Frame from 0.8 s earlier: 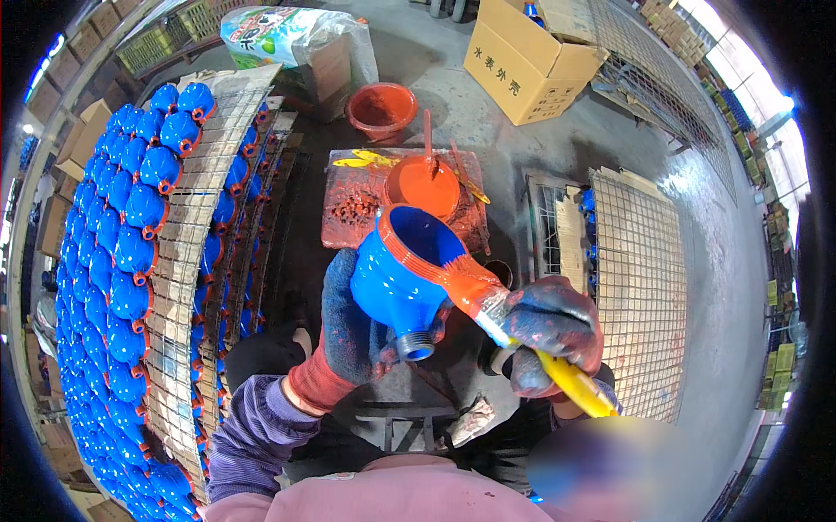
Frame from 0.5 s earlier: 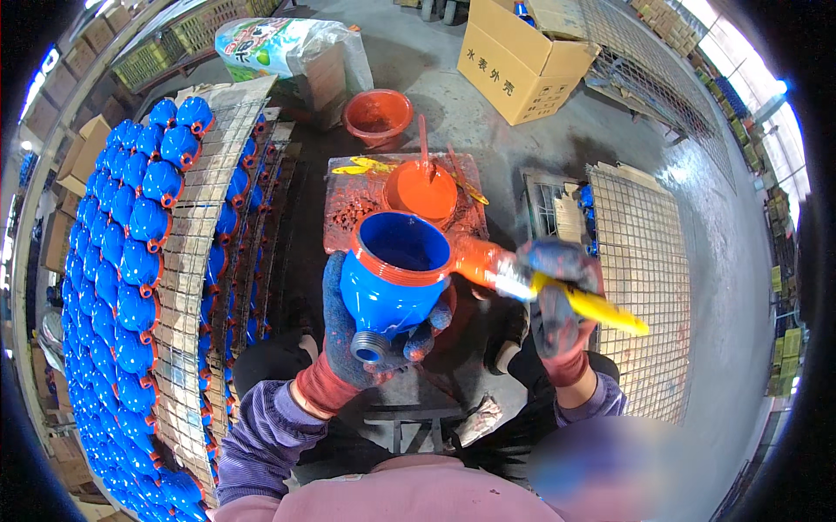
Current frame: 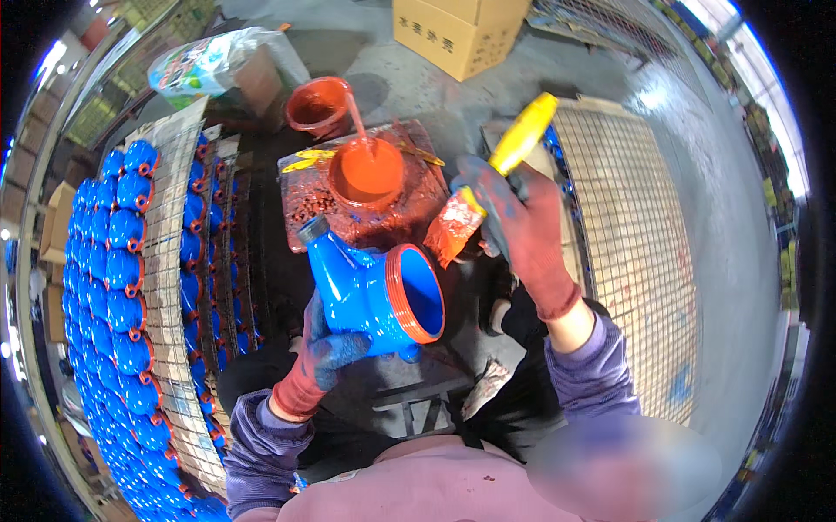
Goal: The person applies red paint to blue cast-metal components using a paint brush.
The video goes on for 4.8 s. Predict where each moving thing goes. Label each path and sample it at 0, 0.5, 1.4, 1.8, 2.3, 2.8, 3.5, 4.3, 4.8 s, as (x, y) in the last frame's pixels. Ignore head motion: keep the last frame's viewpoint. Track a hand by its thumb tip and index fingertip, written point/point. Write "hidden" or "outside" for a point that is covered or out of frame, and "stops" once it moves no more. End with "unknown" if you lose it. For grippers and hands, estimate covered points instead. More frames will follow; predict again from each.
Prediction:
blue cast-metal water meter housing: (375, 298) (389, 290) (318, 271) (354, 276) (410, 313) (385, 289) (341, 313) (367, 331) (407, 320)
paint brush with yellow handle: (486, 185) (491, 210) (467, 260) (493, 190) (440, 219) (473, 273) (471, 215) (481, 179) (422, 220)
left hand: (365, 344)/(362, 261) (402, 340)/(376, 256) (253, 259)/(341, 238) (358, 305)/(338, 245) (404, 348)/(399, 279) (401, 326)/(370, 257) (308, 296)/(382, 284) (316, 290)/(362, 253) (421, 338)/(401, 286)
right hand: (474, 173)/(466, 179) (456, 228)/(455, 197) (468, 270)/(468, 236) (475, 183)/(463, 188) (415, 225)/(444, 233) (433, 283)/(434, 257) (469, 214)/(466, 181) (486, 163)/(466, 161) (405, 228)/(435, 232)

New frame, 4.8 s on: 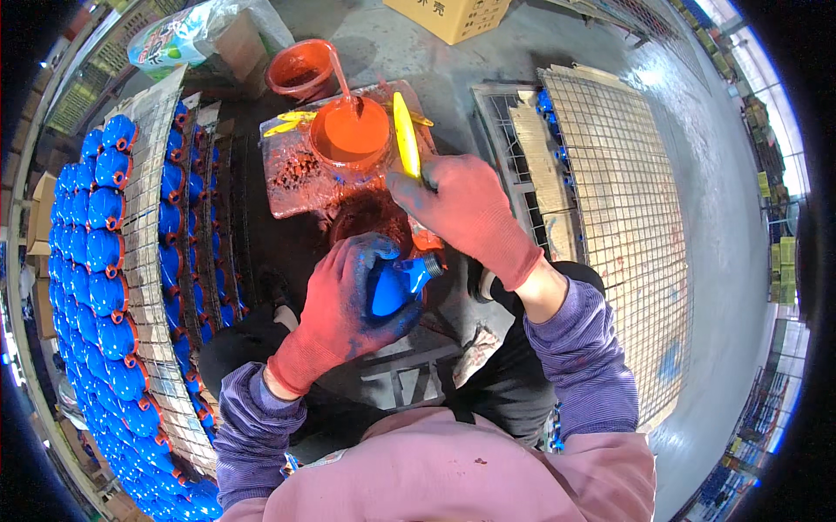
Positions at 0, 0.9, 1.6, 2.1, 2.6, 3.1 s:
blue cast-metal water meter housing: (396, 284) (364, 268) (341, 345) (343, 297) (267, 245) (159, 427)
paint brush with yellow handle: (413, 176) (453, 217) (437, 188) (483, 186) (473, 150) (496, 139)
left hand: (411, 304)/(389, 247) (356, 249)/(349, 220) (305, 266)/(388, 280) (294, 234)/(375, 229) (184, 241)/(251, 188) (148, 443)/(139, 405)
right hand: (394, 184)/(427, 190) (434, 210)/(432, 182) (459, 172)/(429, 153) (489, 164)/(479, 144) (466, 142)/(455, 131) (490, 137)/(479, 123)

